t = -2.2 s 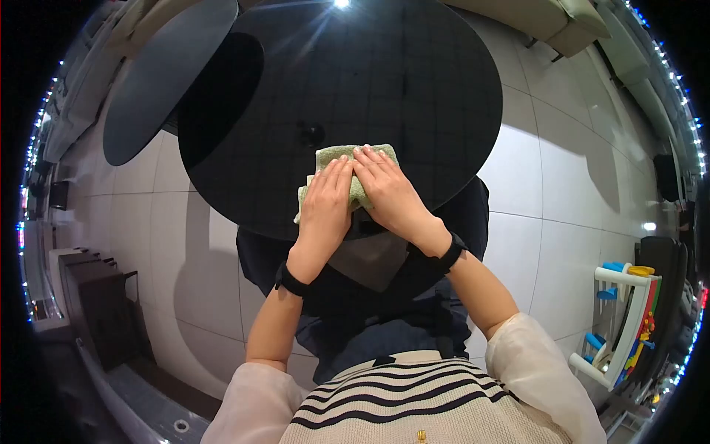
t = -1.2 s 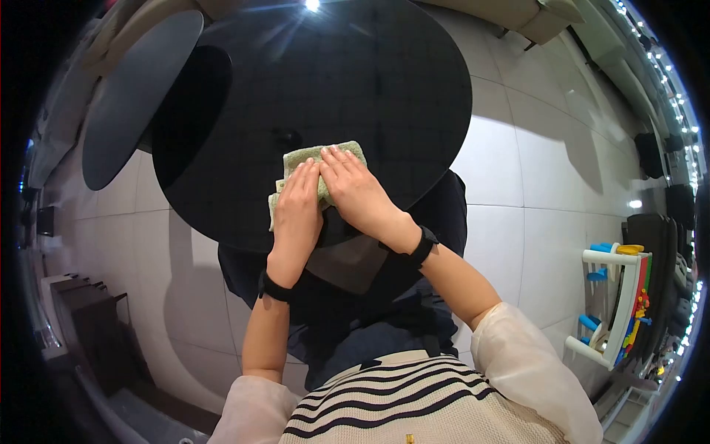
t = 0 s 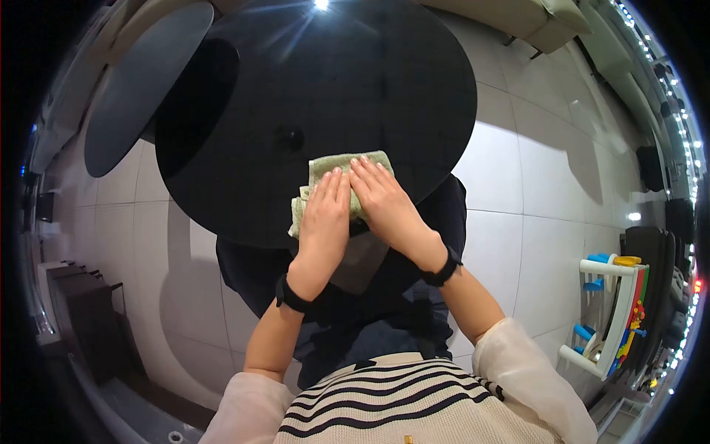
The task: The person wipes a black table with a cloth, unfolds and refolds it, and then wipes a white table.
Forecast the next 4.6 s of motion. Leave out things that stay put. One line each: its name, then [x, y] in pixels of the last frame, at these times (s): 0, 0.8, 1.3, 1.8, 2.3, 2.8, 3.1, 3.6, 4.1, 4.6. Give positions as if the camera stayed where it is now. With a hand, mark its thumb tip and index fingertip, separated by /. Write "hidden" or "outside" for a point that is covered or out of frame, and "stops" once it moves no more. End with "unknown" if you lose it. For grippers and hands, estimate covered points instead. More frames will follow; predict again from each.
light green cloth: [345, 189] [343, 202] [317, 213] [306, 221] [330, 211] [298, 213] [297, 221] stops
left hand: [335, 206]/[344, 173] [332, 218]/[341, 182] [304, 240]/[313, 200] [295, 249]/[303, 209] [330, 230]/[330, 196] [291, 238]/[294, 200] [290, 246]/[292, 209] [296, 242]/[297, 206] stops
right hand: [365, 198]/[353, 171] [360, 209]/[348, 180] [325, 224]/[320, 196] [318, 235]/[311, 206] [359, 226]/[338, 194] [312, 223]/[301, 195] [308, 230]/[298, 204] [313, 229]/[306, 202] stops

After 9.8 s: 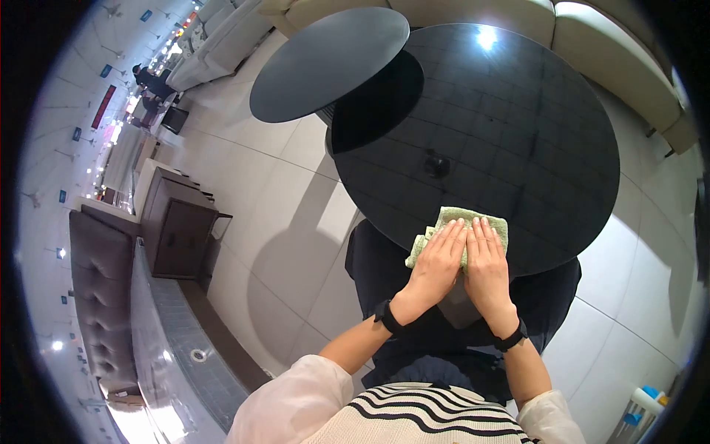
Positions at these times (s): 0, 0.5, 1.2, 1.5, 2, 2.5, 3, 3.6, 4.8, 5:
light green cloth: [463, 240] [460, 241] [462, 240] [483, 243] stops
left hand: [453, 258]/[464, 227] [458, 255]/[466, 226] [453, 258]/[465, 226] [466, 264]/[485, 232] [473, 264]/[490, 234] stops
right hand: [474, 257]/[471, 227] [477, 260]/[472, 230] [472, 255]/[473, 227] [490, 262]/[492, 232] [493, 267]/[496, 239] stops

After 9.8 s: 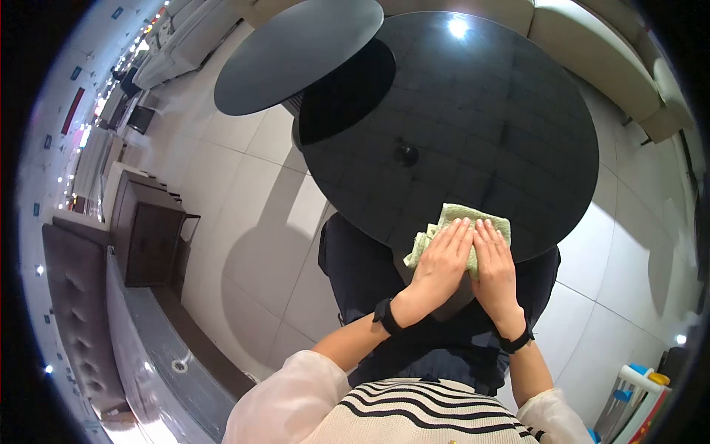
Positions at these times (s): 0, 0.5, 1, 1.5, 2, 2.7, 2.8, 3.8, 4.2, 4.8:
left hand: [457, 259]/[470, 226] [455, 252]/[474, 223] [451, 263]/[472, 228] [448, 257]/[471, 226] [448, 270]/[469, 238] [449, 258]/[469, 225] [449, 261]/[470, 227] [450, 265]/[469, 234] [452, 274]/[472, 235] [449, 275]/[472, 236]
right hand: [480, 258]/[477, 230] [477, 255]/[481, 225] [472, 263]/[480, 230] [462, 271]/[478, 228] [464, 279]/[476, 240] [470, 264]/[478, 227] [472, 265]/[479, 229] [470, 271]/[478, 237] [470, 272]/[477, 237] [475, 269]/[477, 236]

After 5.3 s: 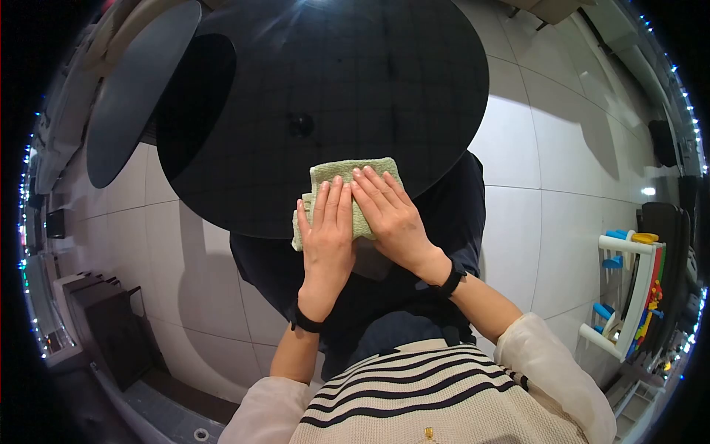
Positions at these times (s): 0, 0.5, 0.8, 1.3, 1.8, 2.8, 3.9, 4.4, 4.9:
light green cloth: [349, 200] [351, 200] [350, 205] [365, 211] [353, 202] [369, 168] [366, 167] [364, 165] [357, 135]
left hand: [345, 234]/[348, 186] [341, 233]/[348, 186] [338, 238]/[347, 191] [357, 238]/[364, 205] [343, 226]/[350, 195] [344, 209]/[332, 173] [343, 207]/[332, 178] [357, 225]/[358, 207] [343, 203]/[350, 162]
right hand: [371, 214]/[356, 183] [369, 217]/[355, 183] [361, 220]/[354, 188] [385, 227]/[371, 203] [372, 223]/[355, 194] [408, 184]/[403, 148] [389, 189]/[388, 159] [397, 208]/[385, 175] [396, 171]/[370, 131]

